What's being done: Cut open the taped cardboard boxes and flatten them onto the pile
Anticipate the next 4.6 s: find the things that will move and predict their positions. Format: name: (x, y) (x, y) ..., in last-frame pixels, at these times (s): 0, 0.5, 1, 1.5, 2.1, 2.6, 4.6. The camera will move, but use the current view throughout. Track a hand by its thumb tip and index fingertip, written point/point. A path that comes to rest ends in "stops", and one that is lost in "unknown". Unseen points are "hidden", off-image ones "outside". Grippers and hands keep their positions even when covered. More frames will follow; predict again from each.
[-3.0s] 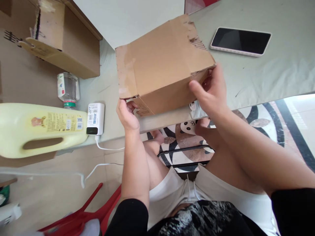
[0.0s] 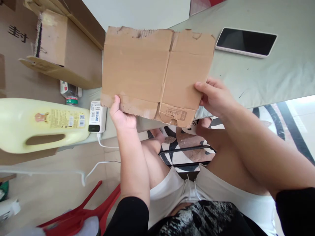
brown cardboard box with torn flaps: (157, 74) (184, 27) hidden hidden hidden hidden hidden
cardboard box with yellowish tape patches: (66, 52) (66, 52) (66, 52) (66, 52) (66, 52) (69, 58) (152, 99)
left hand: (115, 94)/(117, 88) (95, 98)/(114, 89) (99, 95)/(116, 91) (103, 86)/(119, 83) (83, 105)/(95, 101) (71, 111)/(83, 107) (78, 104)/(98, 106)
right hand: (191, 83)/(197, 88) (228, 63)/(224, 75) unknown

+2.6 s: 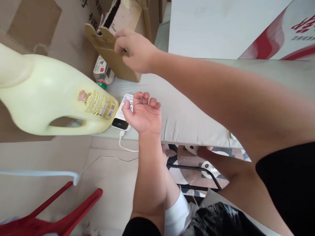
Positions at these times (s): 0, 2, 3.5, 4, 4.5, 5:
cardboard box with yellowish tape patches: (123, 43) (196, 113) (199, 113) (199, 113) (197, 113) (195, 113)
left hand: (123, 98)/(139, 98) (170, 99)/(177, 106) (195, 100)/(206, 94) (192, 102)/(204, 94) stops
right hand: (131, 57)/(125, 58) (265, 138)/(308, 120) (274, 135)/(258, 123) (267, 146)/(260, 130) (262, 143)/(243, 128) (258, 143)/(240, 127)

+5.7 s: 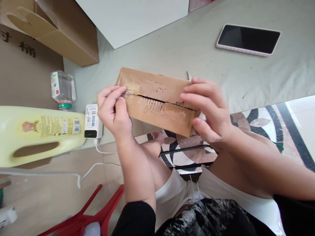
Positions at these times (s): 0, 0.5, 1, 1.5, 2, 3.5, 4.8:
cardboard box with yellowish tape patches: (157, 102) (139, 82) (135, 53) (166, 55) (151, 79) (148, 85) (150, 85)
white utility knife: (189, 76) (189, 76) (189, 76) (189, 76) (189, 76) (188, 93) (225, 130)
left hand: (120, 99)/(124, 88) (97, 111)/(92, 96) (115, 96)/(120, 89) (137, 92)/(149, 100) (129, 95)/(131, 91) (137, 105)/(135, 89) (138, 104)/(138, 89)
right hand: (194, 120)/(178, 99) (187, 107)/(179, 107) (182, 117)/(171, 88) (184, 116)/(175, 89) (191, 118)/(176, 110) (194, 105)/(186, 89) (206, 139)/(198, 119)

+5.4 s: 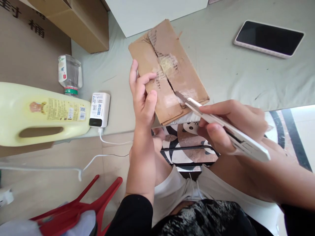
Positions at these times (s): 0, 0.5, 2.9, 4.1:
cardboard box with yellowish tape patches: (167, 73) (169, 73) (168, 64) (158, 78)
white utility knife: (224, 127) (238, 124) hidden hidden
left hand: (154, 94)/(154, 79) (157, 92)/(155, 79) (119, 82)/(136, 91) (120, 83)/(131, 85)
right hand: (204, 124)/(199, 115) (212, 120)/(202, 114) (187, 103)/(192, 96) (224, 73)/(215, 92)

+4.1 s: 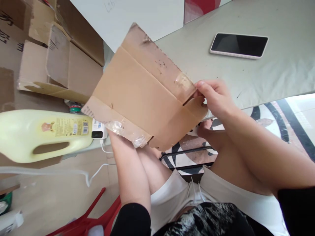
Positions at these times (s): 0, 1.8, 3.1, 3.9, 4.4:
cardboard box with yellowish tape patches: (145, 92) (148, 78) hidden hidden hidden
cardboard box with clear tape: (64, 69) (64, 69) (64, 69) (64, 69) (97, 71)
left hand: (114, 99)/(125, 99) (113, 101)/(115, 96) (109, 90)/(123, 84) (78, 116)/(88, 111) (74, 130)/(81, 130)
right hand: (196, 82)/(196, 97) (173, 103)/(179, 107) (311, 12)/outside (72, 98)/(61, 102) (103, 86)/(102, 85)

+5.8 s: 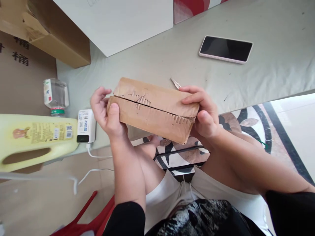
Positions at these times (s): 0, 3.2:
cardboard box with clear tape: (153, 110) (140, 99)
left hand: (115, 109)/(98, 90) (116, 109)/(106, 90)
right hand: (199, 116)/(180, 104) (167, 128)/(158, 114)

